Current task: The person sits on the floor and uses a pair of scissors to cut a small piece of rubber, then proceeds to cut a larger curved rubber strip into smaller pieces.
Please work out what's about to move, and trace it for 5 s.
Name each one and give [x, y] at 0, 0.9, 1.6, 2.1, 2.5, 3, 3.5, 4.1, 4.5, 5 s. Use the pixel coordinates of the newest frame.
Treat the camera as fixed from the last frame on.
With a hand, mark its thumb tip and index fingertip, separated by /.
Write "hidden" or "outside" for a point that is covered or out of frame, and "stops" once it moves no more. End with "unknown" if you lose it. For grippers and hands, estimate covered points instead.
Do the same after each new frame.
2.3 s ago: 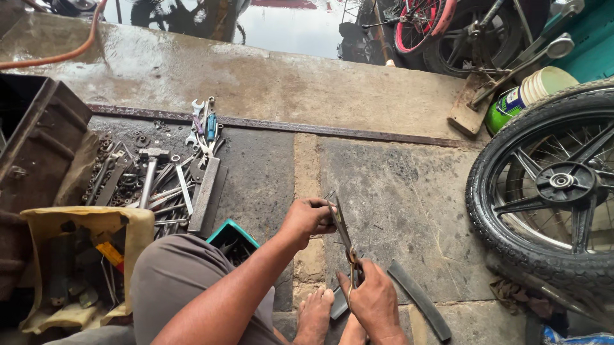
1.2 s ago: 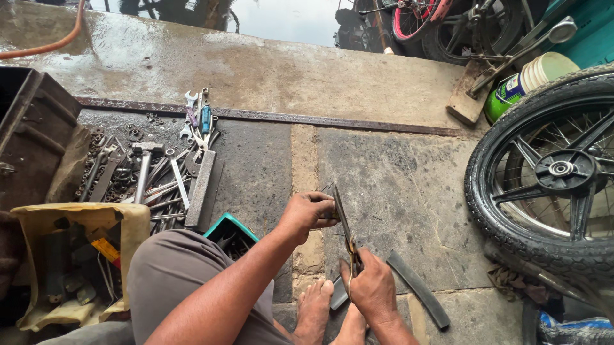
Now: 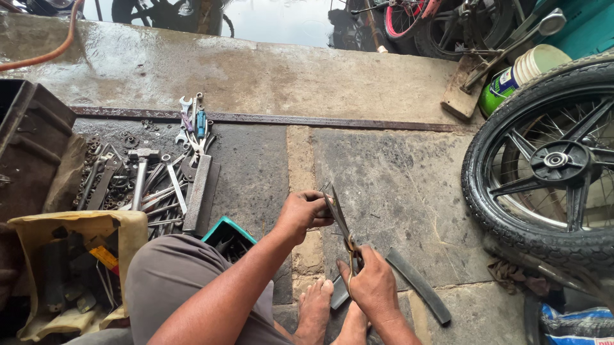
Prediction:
large scissors with brass handles: [347, 238] [345, 238] [350, 237] [357, 243] [387, 236] [357, 246] [349, 240] stops
small dark rubber piece: [326, 210] [327, 210] [331, 214] [327, 216] [335, 205] [332, 206] [329, 210] [330, 211] [331, 213] [332, 222]
left hand: [330, 200]/[330, 201] [330, 201]/[331, 203] [334, 207]/[335, 210] [336, 220]/[336, 219] [338, 207]/[335, 205] [331, 203]/[333, 201] [335, 204]/[334, 207] [333, 206]/[334, 208] [333, 207]/[334, 208] [335, 217]/[337, 219]
right hand: [337, 263]/[357, 254] [336, 261]/[351, 258] [341, 261]/[359, 251] [357, 259]/[366, 249] [372, 258]/[385, 255] [349, 273]/[364, 262] [342, 265]/[358, 254] [337, 264]/[353, 258] [343, 263]/[357, 262] [348, 265]/[360, 257]

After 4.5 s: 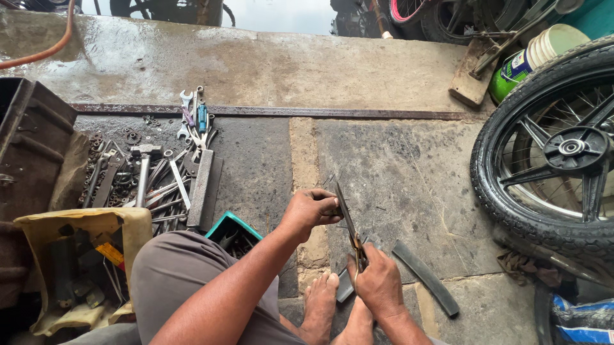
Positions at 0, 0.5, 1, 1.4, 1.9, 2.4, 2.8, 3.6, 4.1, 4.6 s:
large scissors with brass handles: [353, 234] [355, 234] [402, 232] [362, 246] [355, 236] [355, 239] [357, 241] [372, 246] [359, 236] [412, 239]
small dark rubber piece: [335, 207] [335, 216] [342, 213] [339, 207] [337, 212] [339, 213] [339, 216] [345, 207] [342, 221] [322, 197]
left hand: [336, 201]/[337, 201] [339, 211]/[341, 213] [345, 212]/[344, 211] [338, 199]/[340, 200] [339, 203]/[341, 206] [340, 204]/[341, 207] [340, 208]/[342, 211] [343, 204]/[339, 204] [345, 210]/[343, 212] [325, 206]/[328, 204]
right hand: [347, 257]/[361, 256] [352, 259]/[365, 251] [389, 255]/[403, 254] [356, 271]/[371, 258] [344, 261]/[362, 249] [346, 262]/[362, 258] [350, 264]/[364, 255] [366, 269]/[380, 259] [351, 262]/[366, 255] [399, 258]/[410, 257]

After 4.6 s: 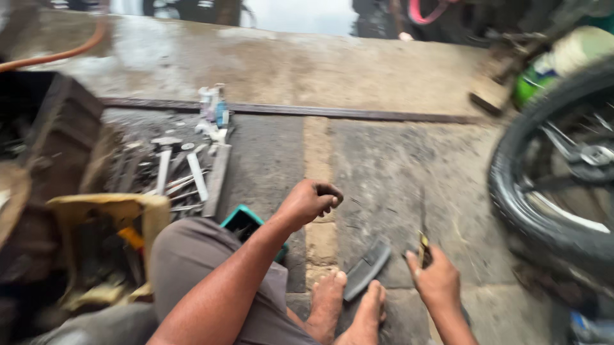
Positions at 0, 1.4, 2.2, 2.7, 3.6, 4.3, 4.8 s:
large scissors with brass handles: [423, 240] [456, 263] [447, 203] [556, 188] [487, 174] [452, 201] [428, 195]
small dark rubber piece: [377, 253] [396, 256] [415, 207] [475, 163] [465, 203] [424, 167] [419, 156]
left hand: [334, 201]/[338, 200] [382, 263]/[384, 263] [404, 207]/[408, 206] [461, 163]/[459, 152] [454, 183]/[452, 185] [411, 161]/[413, 160] [413, 152]/[411, 155]
right hand: [408, 258]/[421, 257] [447, 281]/[464, 283] [438, 228]/[454, 227] [561, 230]/[590, 217] [483, 206]/[505, 201] [435, 225]/[459, 218] [416, 224]/[438, 210]

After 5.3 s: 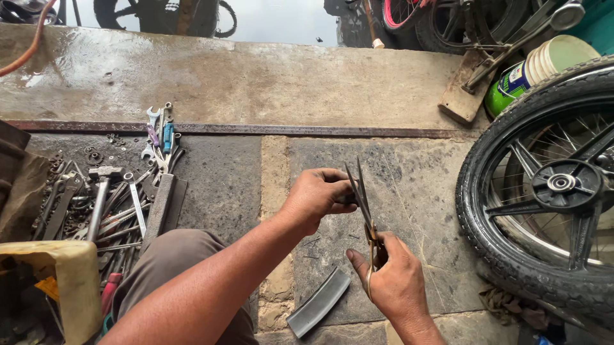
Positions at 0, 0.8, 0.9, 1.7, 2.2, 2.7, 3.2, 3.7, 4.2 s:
large scissors with brass handles: [369, 224] [370, 226] [370, 226] [375, 228] [372, 224] [372, 222] [371, 224] [376, 224] [398, 227]
left hand: [353, 183]/[353, 185] [351, 183]/[351, 184] [352, 183]/[351, 182] [351, 173]/[353, 177] [351, 174]/[350, 179] [352, 177]/[352, 180] [350, 176]/[351, 179] [354, 187]/[354, 193] [356, 201]/[356, 200]
right hand: [349, 255]/[372, 239] [361, 250]/[375, 248] [363, 248]/[375, 249] [365, 258]/[386, 241] [359, 254]/[378, 242] [356, 253]/[376, 242] [364, 249]/[380, 250] [367, 250]/[382, 240] [404, 247]/[414, 241]

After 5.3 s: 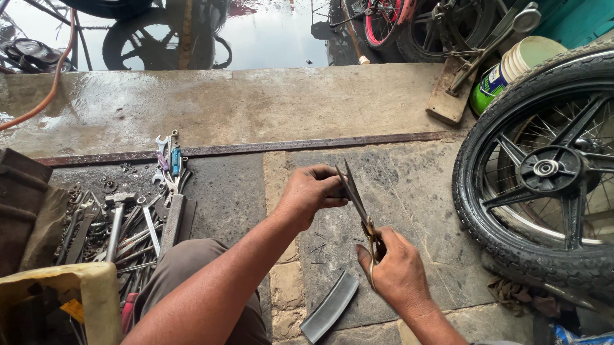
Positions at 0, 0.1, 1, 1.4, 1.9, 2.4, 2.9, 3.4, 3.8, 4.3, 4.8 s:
large scissors with brass handles: [366, 221] [366, 222] [366, 221] [365, 222] [370, 222] [420, 204] [368, 223] stops
left hand: [342, 177]/[343, 180] [343, 178]/[344, 182] [344, 178]/[344, 182] [344, 181]/[344, 185] [344, 195]/[345, 196] [345, 183]/[342, 182] [334, 171]/[337, 173] [341, 177]/[340, 181] [346, 181]/[345, 182] [343, 179]/[344, 182] [347, 188]/[348, 192]
right hand: [357, 250]/[372, 236] [354, 250]/[371, 237] [358, 245]/[372, 244] [353, 247]/[370, 239] [370, 239]/[379, 233] [403, 228]/[414, 225] [363, 249]/[378, 235] [354, 249]/[371, 238] [350, 248]/[369, 233] [357, 245]/[371, 243] [358, 244]/[372, 236]

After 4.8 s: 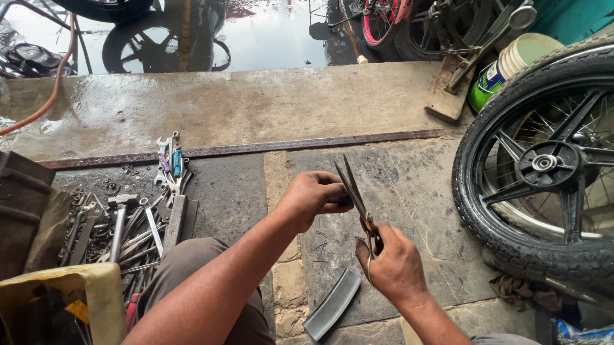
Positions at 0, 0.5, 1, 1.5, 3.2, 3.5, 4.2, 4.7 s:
large scissors with brass handles: [366, 217] [383, 217] [368, 214] [366, 213] hidden [434, 251] [422, 234] [416, 234]
small dark rubber piece: [344, 197] [338, 189] [341, 179] [347, 195] hidden hidden hidden hidden
wide curved rubber strip: [333, 304] [333, 304] [333, 304] [333, 304] [333, 304] [333, 304] [356, 286] [370, 286]
left hand: [346, 185]/[346, 189] [343, 193]/[342, 193] [341, 173]/[337, 172] [348, 181]/[347, 184] [73, 276]/[49, 269] [119, 220]/[103, 214] [357, 318]/[350, 312] [370, 282]/[368, 279]
right hand: [357, 241]/[371, 233] [390, 231]/[398, 227] [360, 240]/[375, 230] [357, 236]/[373, 227] unknown

